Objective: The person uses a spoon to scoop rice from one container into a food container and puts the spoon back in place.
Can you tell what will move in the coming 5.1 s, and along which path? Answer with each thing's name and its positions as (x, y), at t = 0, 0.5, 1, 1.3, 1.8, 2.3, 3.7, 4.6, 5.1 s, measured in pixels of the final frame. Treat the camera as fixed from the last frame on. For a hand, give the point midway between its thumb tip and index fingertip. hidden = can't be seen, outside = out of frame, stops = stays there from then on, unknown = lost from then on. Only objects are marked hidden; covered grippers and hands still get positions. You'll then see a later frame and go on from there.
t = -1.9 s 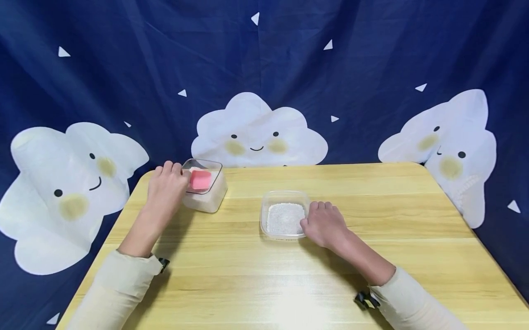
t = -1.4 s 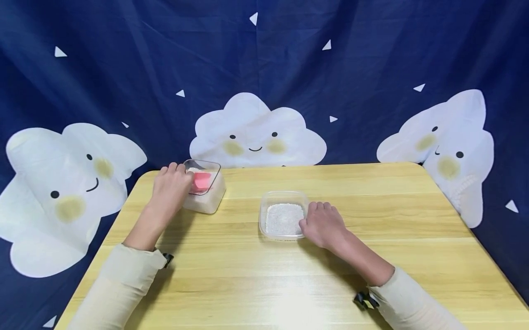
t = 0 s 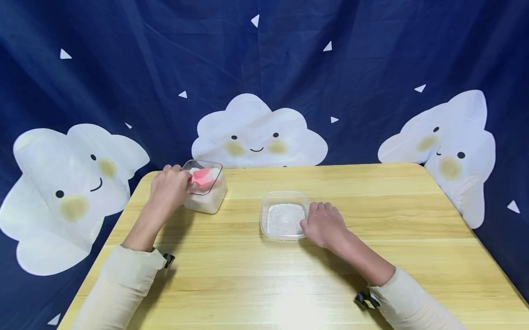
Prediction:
pink plastic scoop: (199, 178) (197, 177) (196, 177) (195, 176) (197, 175) (209, 175) (246, 193) (256, 197) (259, 199)
left hand: (188, 183) (181, 185) (181, 185) (180, 185) (182, 183) (194, 182) (231, 198) (240, 199) (241, 199)

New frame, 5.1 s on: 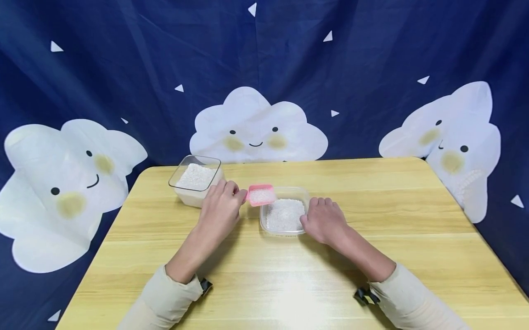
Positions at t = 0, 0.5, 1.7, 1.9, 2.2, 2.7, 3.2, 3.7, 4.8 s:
pink plastic scoop: (258, 195) (260, 194) (263, 194) (260, 191) (254, 187) (247, 183) (236, 179) (226, 174) (195, 168)
left hand: (240, 196) (238, 194) (245, 188) (242, 187) (232, 184) (224, 181) (216, 176) (203, 172) (172, 165)

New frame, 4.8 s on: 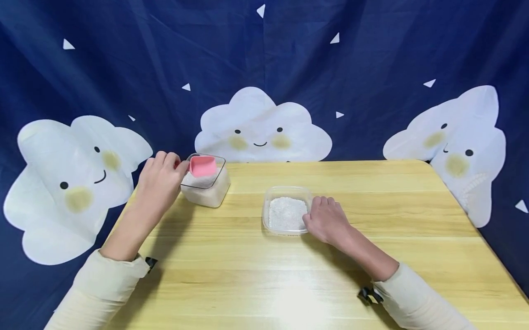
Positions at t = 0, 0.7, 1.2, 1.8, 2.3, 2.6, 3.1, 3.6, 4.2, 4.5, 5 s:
pink plastic scoop: (201, 166) (190, 168) (186, 170) (192, 174) (194, 175) (195, 176) (196, 176) (195, 176) stops
left hand: (179, 163) (167, 162) (169, 164) (176, 166) (176, 168) (177, 173) (182, 178) (183, 178) (178, 177) stops

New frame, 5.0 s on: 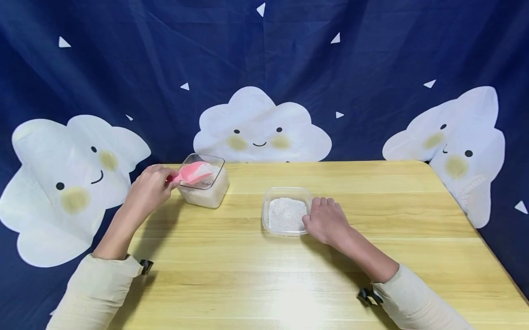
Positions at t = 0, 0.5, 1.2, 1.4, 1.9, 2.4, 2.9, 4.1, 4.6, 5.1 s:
pink plastic scoop: (192, 173) (196, 172) (209, 173) (214, 175) (229, 180) (242, 185) (253, 196) (264, 201) (267, 202) (272, 203)
left hand: (174, 180) (177, 178) (192, 180) (196, 182) (212, 186) (225, 189) (237, 198) (246, 201) (247, 198) (254, 197)

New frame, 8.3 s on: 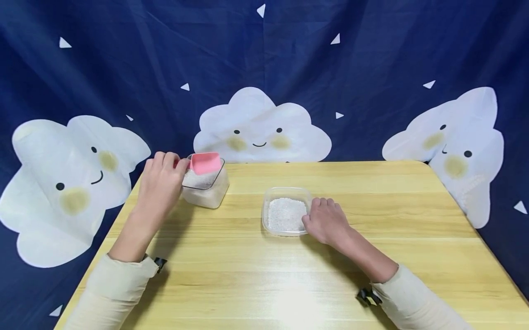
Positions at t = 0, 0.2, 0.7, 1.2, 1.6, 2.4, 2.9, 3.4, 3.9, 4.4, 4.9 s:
pink plastic scoop: (203, 164) (199, 163) (194, 167) (194, 169) (198, 171) (204, 174) (204, 175) (203, 174) (202, 173) stops
left hand: (179, 161) (174, 161) (170, 164) (172, 165) (177, 166) (187, 173) (189, 178) (190, 179) (188, 179) (185, 178) (182, 179)

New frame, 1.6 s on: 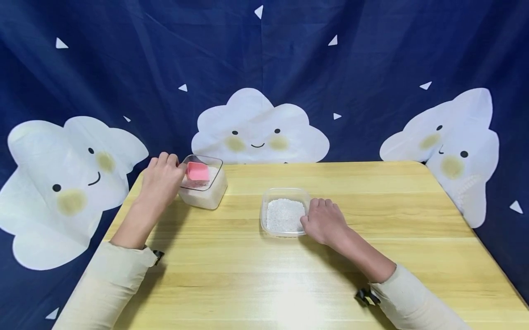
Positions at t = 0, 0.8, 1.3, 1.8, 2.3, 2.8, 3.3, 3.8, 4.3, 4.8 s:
pink plastic scoop: (196, 171) (202, 175) (202, 176) (201, 175) (200, 173) (199, 174) (196, 172) (196, 171) (204, 171) (213, 174)
left hand: (174, 167) (185, 174) (187, 179) (187, 180) (186, 180) (183, 179) (180, 180) (179, 179) (187, 179) (196, 182)

